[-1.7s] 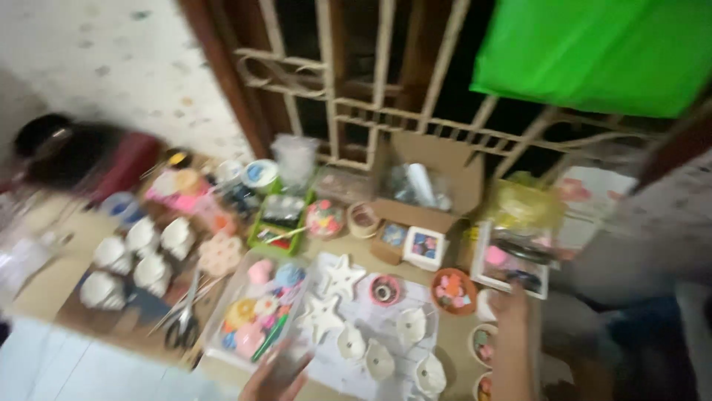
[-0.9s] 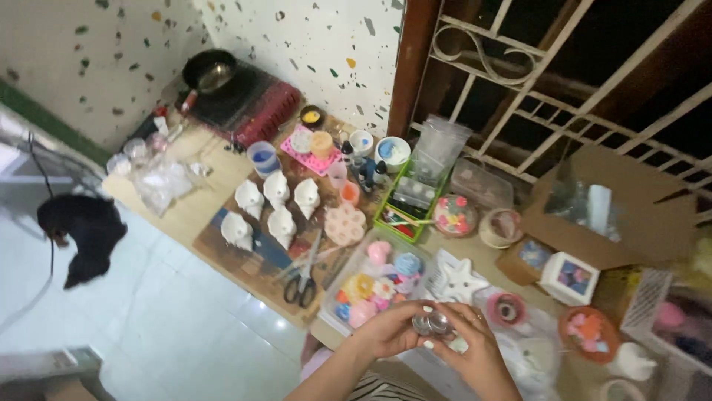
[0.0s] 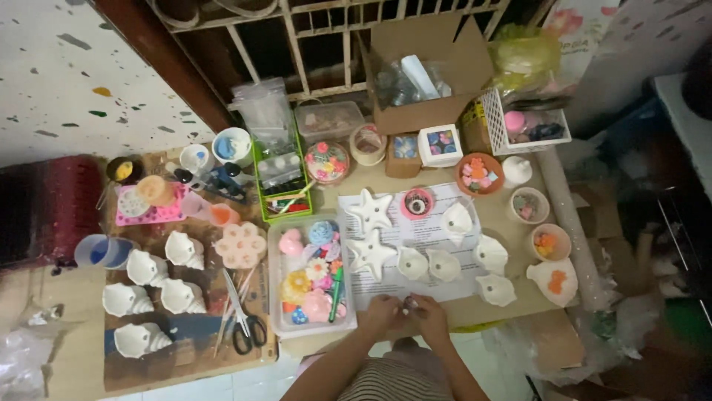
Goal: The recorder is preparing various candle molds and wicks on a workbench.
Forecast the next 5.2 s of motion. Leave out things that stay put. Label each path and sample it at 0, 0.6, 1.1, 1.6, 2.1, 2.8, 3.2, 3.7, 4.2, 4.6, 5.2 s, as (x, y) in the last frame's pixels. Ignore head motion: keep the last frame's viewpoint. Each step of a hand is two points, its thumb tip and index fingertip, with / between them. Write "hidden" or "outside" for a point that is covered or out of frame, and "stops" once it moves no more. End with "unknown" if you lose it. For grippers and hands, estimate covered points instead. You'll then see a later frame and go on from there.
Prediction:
small metal tealight cup: (407, 305) (405, 284) stops
thin white candle wick: hidden hidden hidden (392, 261) (324, 219) (476, 120) (373, 107) (266, 93) (267, 108) hidden hidden
left hand: (399, 298)/(399, 302) (385, 290)/(382, 282) (388, 277)/(383, 274) (385, 291)/(383, 290) (314, 235)/(301, 220) (260, 118)/(257, 102) (253, 114)/(250, 114) (261, 134)/(265, 121) (257, 135)/(261, 120) (247, 147)/(243, 142) (330, 259)/(330, 251)
right hand: (409, 308)/(410, 294) (426, 287)/(425, 278) (409, 275)/(410, 270) (389, 261)/(382, 254) (333, 218)/(331, 193) (466, 134)/(466, 130) (515, 205)/(520, 203) (287, 97)/(281, 88) (272, 116)/(266, 106) (416, 163)/(415, 162) (415, 192)/(416, 188)

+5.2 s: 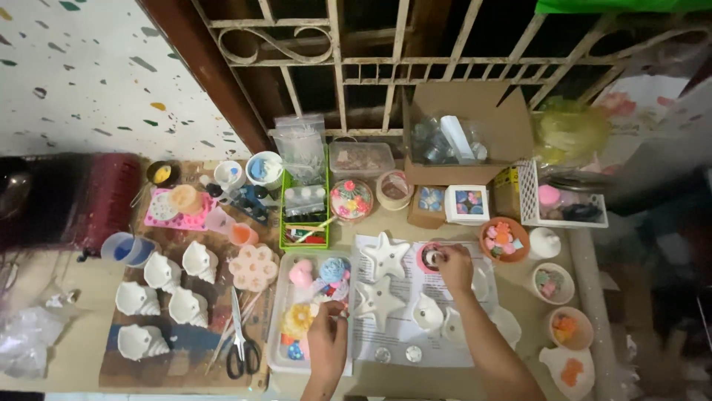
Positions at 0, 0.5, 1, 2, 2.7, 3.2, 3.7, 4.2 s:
white roll of adhesive dots: (333, 312) (422, 318) (405, 341) (404, 351) (429, 343) outside outside outside
small metal wick tab: hidden hidden hidden (438, 247) hidden hidden outside outside
left hand: (340, 318)/(341, 310) (420, 327)/(421, 304) (409, 339)/(400, 325) (399, 351)/(403, 337) (418, 339)/(421, 323) (470, 400)/(475, 378) outside outside/(471, 400)
right hand: (439, 254)/(441, 250) (435, 320)/(429, 318) (438, 287)/(433, 282) (438, 246)/(437, 248) (458, 362)/(454, 354) (505, 400)/(500, 389) outside outside

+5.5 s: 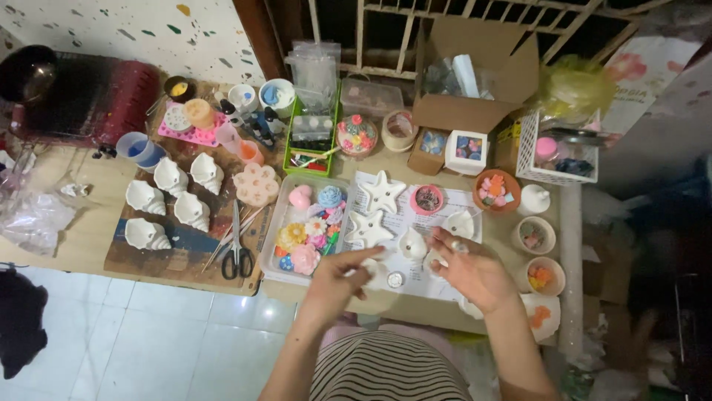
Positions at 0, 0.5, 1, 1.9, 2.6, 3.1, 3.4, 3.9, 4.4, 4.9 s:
white roll of adhesive dots: (373, 273) (309, 282) (315, 284) (339, 325) (321, 330) (330, 310) (343, 298) (352, 278) (364, 226) (427, 209)
small metal wick tab: (457, 246) (406, 282) hidden hidden hidden hidden hidden hidden hidden hidden
left hand: (371, 278)/(384, 253) (305, 283)/(312, 264) (318, 283)/(321, 274) (336, 320)/(343, 311) (318, 329)/(325, 320) (329, 294)/(332, 298) (338, 279)/(342, 286) (347, 265)/(349, 268) (355, 219)/(357, 223) (411, 191)/(413, 199)
right hand: (465, 254)/(459, 249) (406, 284)/(405, 280) (413, 285)/(412, 280) (376, 279)/(375, 274) (373, 278)/(372, 275) (374, 264)/(378, 256) (436, 199)/(438, 193) (434, 199)/(431, 193) (435, 200)/(434, 194) (426, 264)/(425, 256)

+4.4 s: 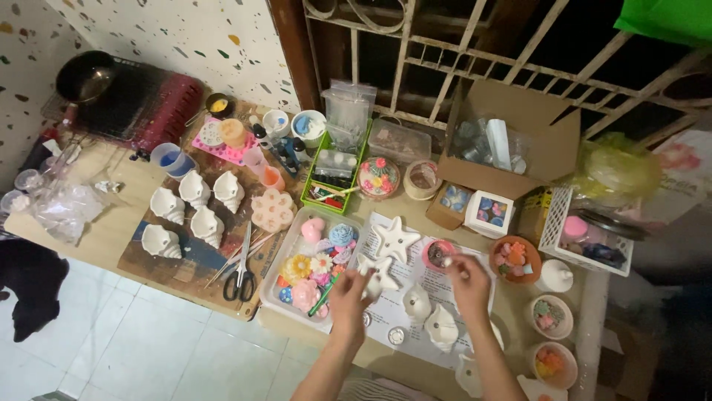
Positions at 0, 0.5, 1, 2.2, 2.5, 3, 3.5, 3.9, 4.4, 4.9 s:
white roll of adhesive dots: (370, 284) (435, 290) (448, 349) (419, 365) (413, 358) (407, 354) (413, 347) (389, 331) (347, 328) (359, 337)
small metal wick tab: (446, 261) hidden hidden (445, 353) (437, 343) (444, 342) (449, 340) (491, 343) hidden hidden
left hand: (362, 275)/(363, 279) (421, 268)/(422, 275) (451, 319)/(449, 307) (424, 393)/(449, 349) (422, 383)/(438, 336) (406, 374)/(433, 342) (406, 359)/(430, 337) (391, 341)/(410, 317) (342, 304)/(356, 314) (366, 321)/(373, 320)
right hand: (450, 266)/(450, 260) (424, 351)/(423, 343) (467, 376)/(469, 364) (453, 365)/(458, 354) (443, 354)/(448, 348) (449, 352)/(447, 342) (452, 350)/(438, 317) (493, 351)/(484, 336) (403, 353)/(397, 340) (415, 341)/(407, 330)

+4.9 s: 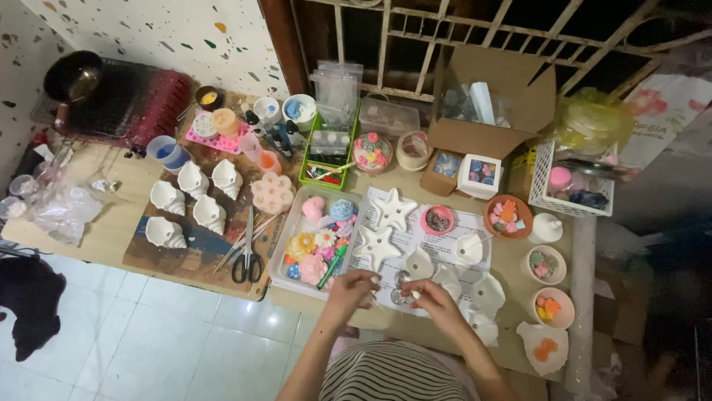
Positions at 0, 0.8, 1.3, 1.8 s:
small metal tealight cup: (400, 295) (412, 282) (407, 283) (395, 293)
white roll of adhesive dots: (365, 295) hidden hidden (357, 282)
left hand: (370, 279)/(376, 278) (396, 289)/(403, 280) (395, 290)/(401, 283) (355, 277)/(362, 267)
right hand: (418, 296)/(408, 287) (424, 290)/(423, 279) (412, 289)/(414, 280) (421, 309)/(423, 308)

